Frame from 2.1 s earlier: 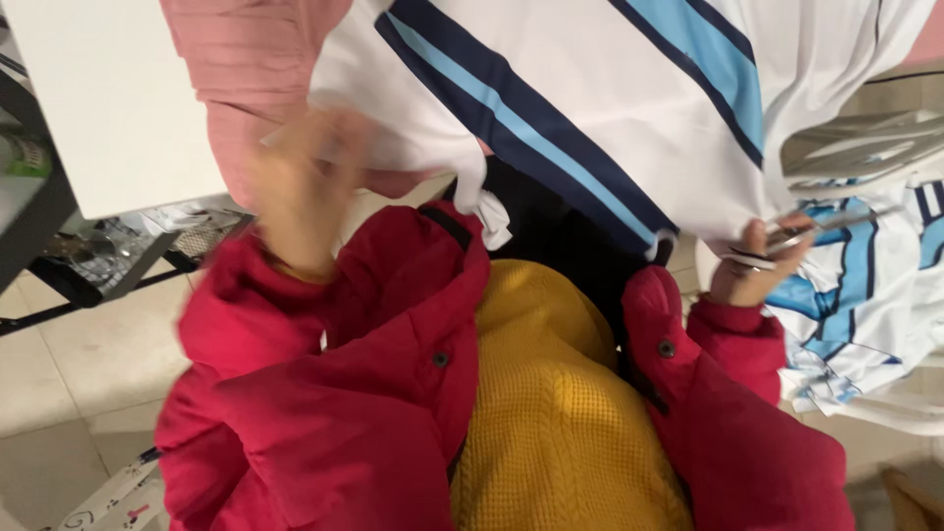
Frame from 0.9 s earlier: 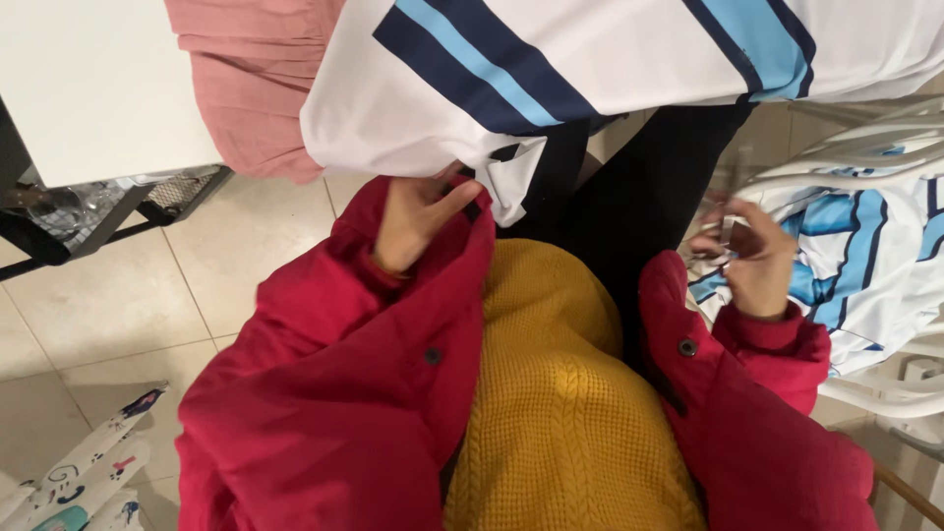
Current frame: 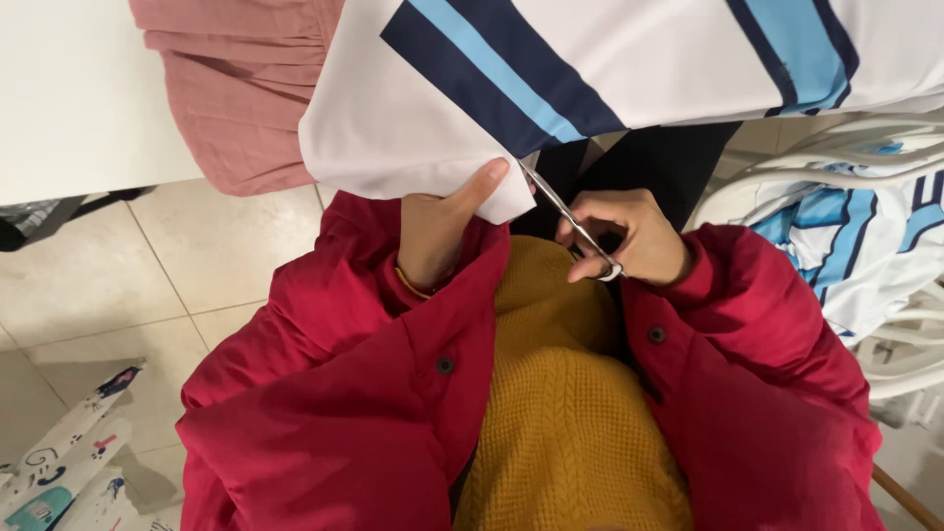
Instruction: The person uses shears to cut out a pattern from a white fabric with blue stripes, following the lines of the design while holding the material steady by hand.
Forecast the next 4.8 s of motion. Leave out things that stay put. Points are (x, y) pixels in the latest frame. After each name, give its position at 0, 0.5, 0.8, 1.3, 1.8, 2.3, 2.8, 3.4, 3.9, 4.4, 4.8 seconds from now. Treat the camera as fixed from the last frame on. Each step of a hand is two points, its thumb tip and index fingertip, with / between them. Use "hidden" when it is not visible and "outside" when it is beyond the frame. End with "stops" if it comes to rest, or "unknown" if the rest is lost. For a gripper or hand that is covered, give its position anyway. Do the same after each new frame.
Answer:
metal shears: (569, 218) (568, 211) (573, 212) (581, 214) (585, 214) (591, 213) (597, 209) (599, 205) (597, 200) (597, 196) (595, 190)
white fabric with blue stripes: (642, 56) (643, 55) (648, 56) (646, 53) (653, 56) (655, 58) (670, 54) (670, 50) (677, 44) (675, 39) (673, 24)
left hand: (497, 167)/(501, 164) (512, 180)/(507, 167) (521, 187)/(518, 176) (522, 190)/(519, 177) (530, 188)/(524, 180) (533, 203)/(533, 191) (543, 201)/(538, 195) (552, 210)/(543, 195) (556, 219)/(542, 201) (557, 214)/(544, 193) (557, 224)/(551, 199)
right hand: (569, 282)/(568, 238) (556, 271)/(559, 222) (557, 269)/(567, 229) (566, 270)/(580, 236) (569, 271)/(581, 231) (579, 274)/(593, 238) (582, 271)/(596, 233) (584, 275)/(601, 239) (583, 274)/(599, 233) stops

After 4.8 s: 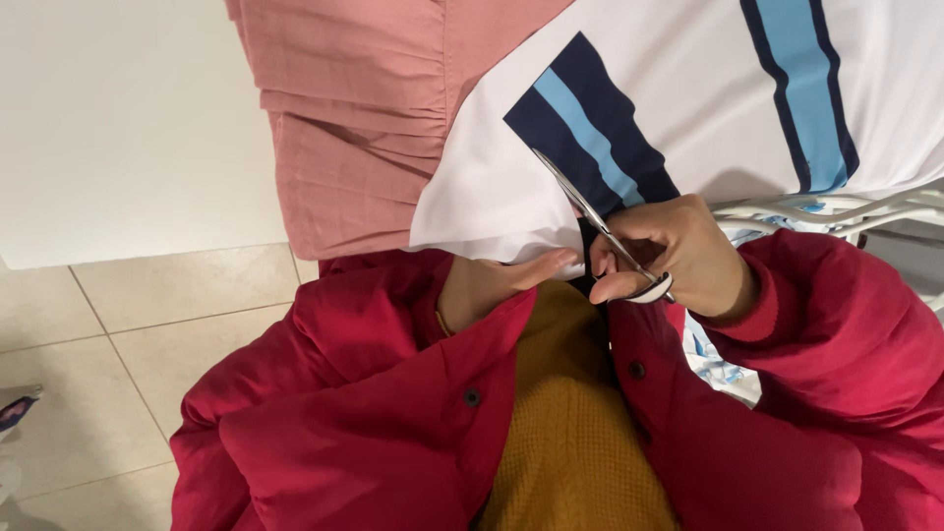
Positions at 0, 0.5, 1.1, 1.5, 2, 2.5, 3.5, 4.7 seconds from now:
metal shears: (605, 230) (607, 229) (600, 215) (602, 211) (590, 205) (594, 200) (616, 193) (685, 294)
white fabric with blue stripes: (690, 91) (691, 91) (699, 82) (700, 87) (699, 88) (701, 84) (707, 115) (707, 115)
left hand: (564, 259)/(559, 234) (565, 259)/(556, 233) (566, 263)/(552, 233) (565, 263)/(546, 234) (562, 247)/(558, 228) (561, 273)/(574, 240) (444, 260)/(429, 230) (373, 196)/(372, 181)
right hand: (595, 304)/(607, 272) (601, 299)/(617, 274) (588, 290)/(611, 263) (592, 286)/(621, 260) (579, 275)/(601, 254) (588, 263)/(608, 256) (613, 236)/(606, 237) (651, 283)/(690, 258)

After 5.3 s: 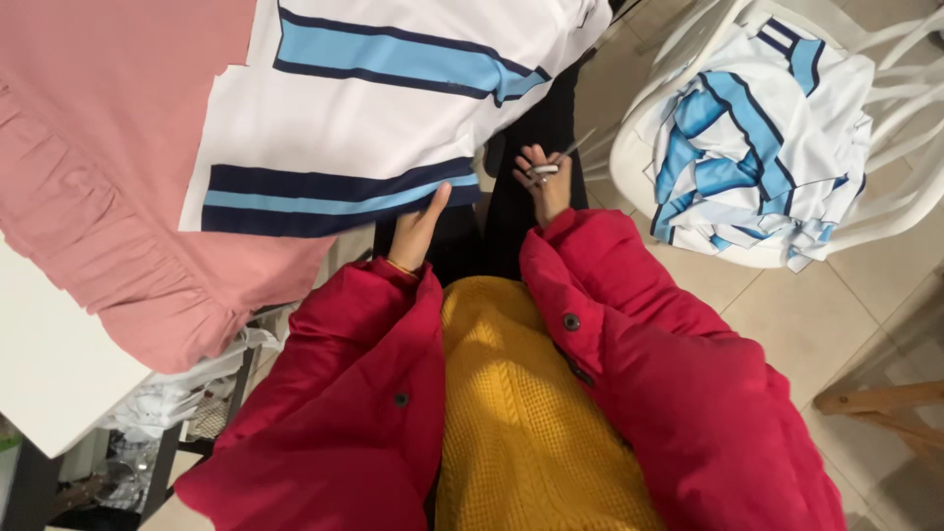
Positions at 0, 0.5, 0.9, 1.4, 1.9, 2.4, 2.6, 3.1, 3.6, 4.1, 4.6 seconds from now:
metal shears: (559, 159) (558, 144) (797, 74) (620, 112) (496, 139) (504, 119) (534, 135) (605, 169) (516, 256) (487, 273) (483, 276)
white fabric with blue stripes: (391, 96) (404, 60) (502, 72) (434, 53) (373, 36) (371, 62) (377, 70) (407, 140) (366, 165) (353, 187) (347, 191)
left hand: (448, 186)/(451, 177) (406, 165)/(413, 158) (322, 146)/(326, 124) unknown
right hand: (533, 136)/(547, 136) (545, 134)/(550, 101) (729, 68)/(793, 19) unknown

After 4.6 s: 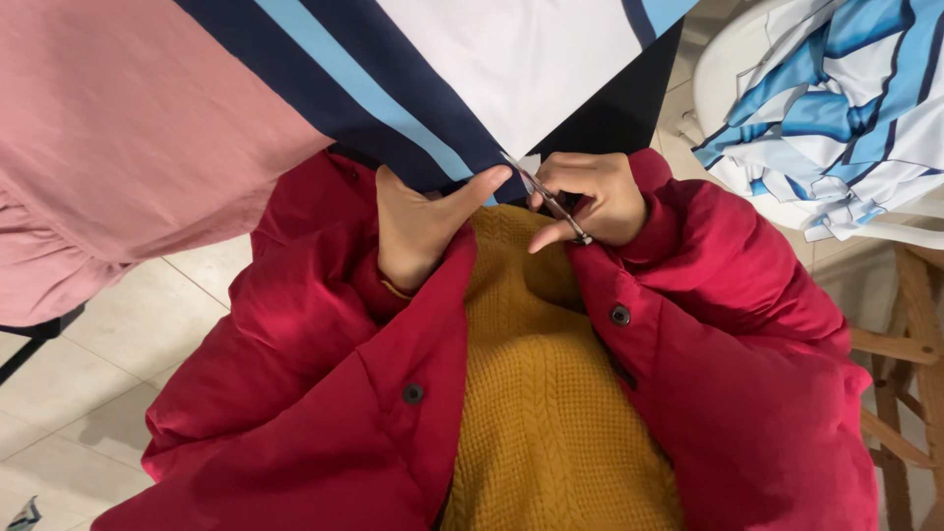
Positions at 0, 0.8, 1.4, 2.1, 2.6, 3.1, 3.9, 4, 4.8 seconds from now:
metal shears: (549, 199) (551, 202) (547, 197) (549, 193) (551, 193) (550, 189) (547, 187) (546, 185) (545, 178)
white fabric with blue stripes: (472, 52) (475, 57) (475, 57) (474, 50) (490, 50) (492, 47) (495, 38) (497, 37) (494, 25)
left hand: (499, 174)/(484, 166) (505, 177)/(495, 166) (502, 178)/(496, 164) (503, 177)/(492, 167) (473, 160)/(467, 158) (480, 164)/(469, 184) (489, 175)/(481, 174) (490, 172)/(483, 180) (494, 175)/(490, 171)

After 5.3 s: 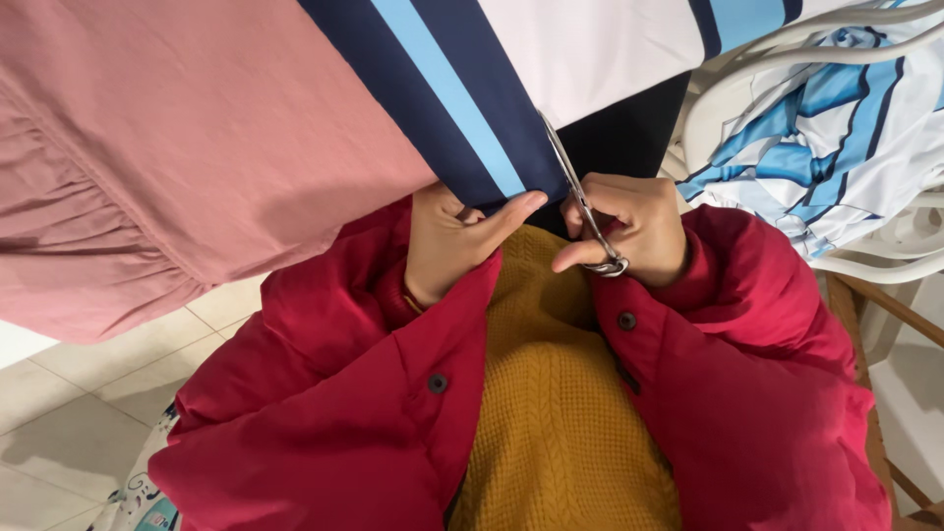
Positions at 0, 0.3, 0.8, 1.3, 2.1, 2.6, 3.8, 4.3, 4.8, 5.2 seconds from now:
metal shears: (580, 199) (583, 193) (599, 196) (602, 178) (607, 180) (608, 165) (728, 111) outside (872, 113) (834, 125)
white fabric with blue stripes: (553, 52) (555, 51) (568, 48) (582, 41) (582, 38) (589, 38) (591, 7) (675, 12) outside outside
left hand: (536, 196)/(524, 206) (544, 206)/(538, 198) (552, 220)/(547, 210) (563, 229)/(564, 214) (566, 237)/(565, 227) (560, 234)/(569, 223) (500, 177)/(494, 209) (542, 244)/(498, 254) outside (139, 37)/outside
right hand: (552, 263)/(584, 227) (558, 271)/(581, 220) (576, 270)/(610, 234) (575, 263)/(613, 216) (581, 258)/(616, 217) (582, 254)/(625, 208) (732, 73)/(747, 79) (915, 100)/outside (807, 109)/(847, 101) (797, 107)/(831, 104)

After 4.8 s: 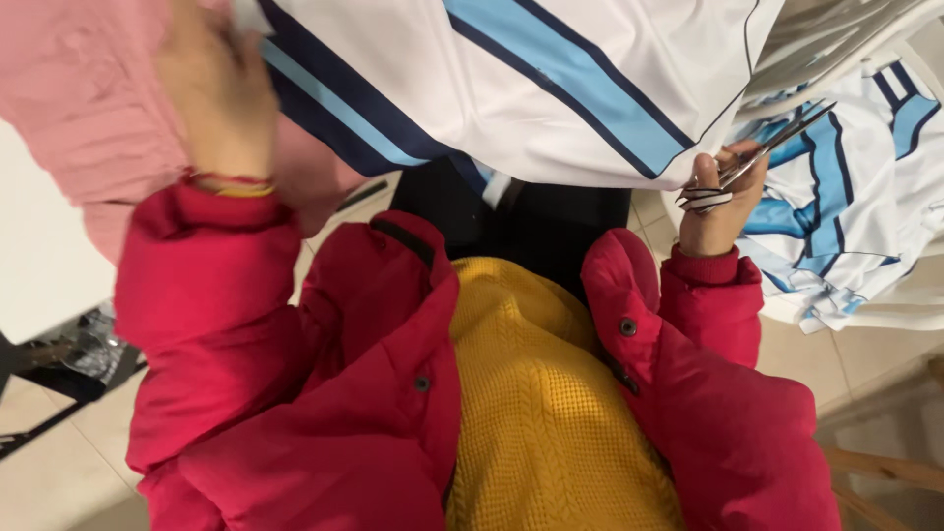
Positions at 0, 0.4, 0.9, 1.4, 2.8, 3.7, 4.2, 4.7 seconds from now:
metal shears: (752, 159) (733, 174) (642, 204) (534, 233) (517, 235) (519, 231) (513, 226) (522, 229)
white fabric with blue stripes: (531, 81) (499, 86) (435, 91) (457, 118) (444, 128) (437, 122) (451, 121) (454, 119)
left hand: (259, 22)/outside (198, 100)/(177, 63) (464, 192)/(447, 179) (463, 199)/(452, 186) (464, 213)/(450, 203) (446, 213)/(439, 202) (444, 211)/(436, 238) (448, 212)/(437, 237)
right hand: (703, 160)/(733, 153) (700, 162)/(726, 158) (614, 235)/(623, 210) (538, 280)/(528, 241) (509, 284)/(510, 242) (510, 278)/(521, 245) (503, 280)/(510, 236) (510, 280)/(524, 243)

